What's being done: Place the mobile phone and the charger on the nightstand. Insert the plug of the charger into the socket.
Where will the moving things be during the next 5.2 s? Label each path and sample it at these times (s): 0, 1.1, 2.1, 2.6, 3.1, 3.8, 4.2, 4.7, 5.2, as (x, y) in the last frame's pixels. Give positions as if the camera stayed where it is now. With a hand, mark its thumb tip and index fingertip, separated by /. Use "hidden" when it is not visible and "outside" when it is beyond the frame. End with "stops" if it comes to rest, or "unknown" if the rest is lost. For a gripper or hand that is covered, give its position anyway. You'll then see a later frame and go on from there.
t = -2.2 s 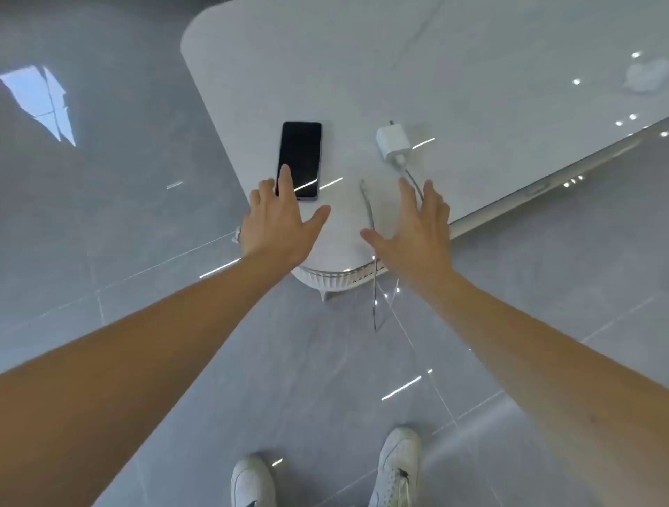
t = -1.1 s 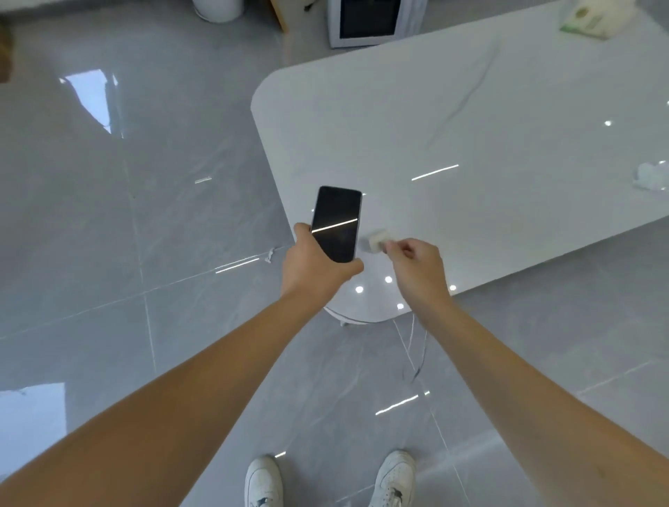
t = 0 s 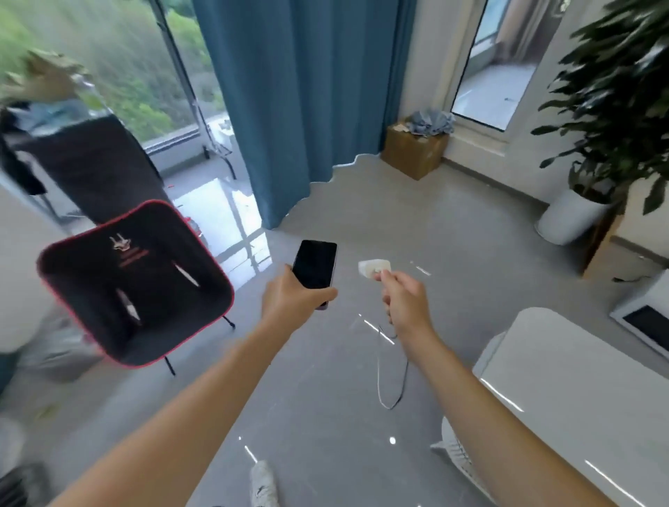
black smartphone: (315, 267) outside outside outside outside outside stops
white charger with cable: (374, 269) outside outside outside outside outside outside outside outside
left hand: (330, 292)/(306, 280) outside outside outside outside outside outside outside outside
right hand: (384, 272)/(380, 288) outside outside outside outside outside outside outside outside

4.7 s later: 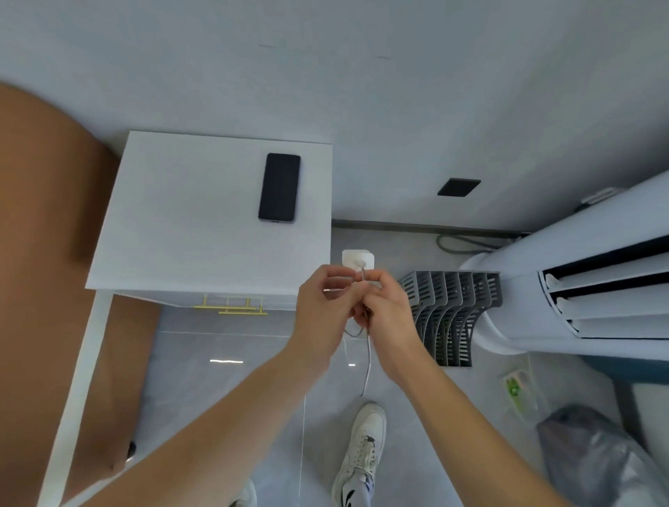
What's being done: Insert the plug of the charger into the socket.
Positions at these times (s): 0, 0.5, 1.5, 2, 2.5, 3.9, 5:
white charger with cable: (358, 260) (344, 267) (394, 271) (443, 230) (445, 226) (437, 218) (430, 215)
left hand: (362, 290)/(357, 281) (318, 276)/(327, 278) (352, 273)/(360, 262) (316, 234)/(322, 255) (284, 225)/(289, 221) (286, 230)/(282, 227) (299, 231)/(295, 239)
right hand: (361, 300)/(350, 283) (355, 303)/(344, 294) (393, 268)/(387, 265) (441, 218)/(450, 215) (448, 207)/(455, 211) (450, 195)/(459, 200) (446, 193)/(463, 196)

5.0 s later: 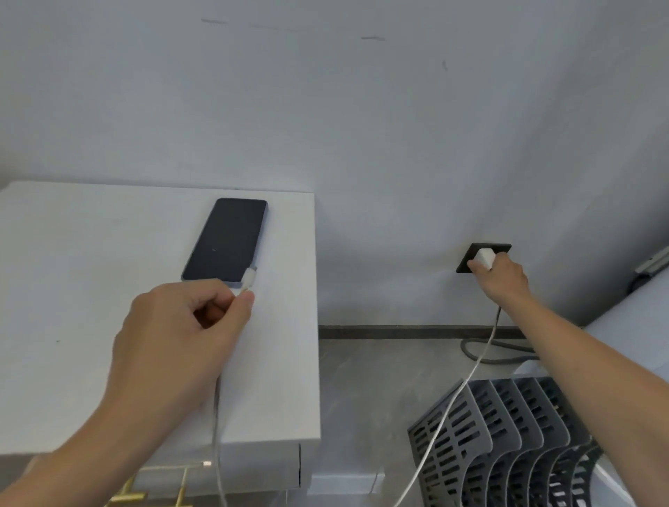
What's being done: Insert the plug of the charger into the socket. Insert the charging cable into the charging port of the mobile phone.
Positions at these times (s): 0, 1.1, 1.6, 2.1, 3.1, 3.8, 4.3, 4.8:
black smartphone: (227, 240) (227, 240) (241, 240) (241, 236) (239, 233) (240, 247) (226, 249) (226, 249)
left hand: (254, 291)/(246, 310) (219, 266)/(230, 311) (279, 236)/(227, 226) (274, 222)/(227, 213) (275, 221)/(224, 201) (277, 238)/(229, 216) (188, 212)/(170, 209) (135, 257)/(132, 259)
right hand: (470, 263)/(493, 268) (233, 273)/(237, 284) (241, 287)/(239, 305) (238, 295)/(235, 313) (244, 287)/(239, 304) (240, 300)/(235, 314) (265, 293)/(259, 311) (285, 272)/(281, 292)

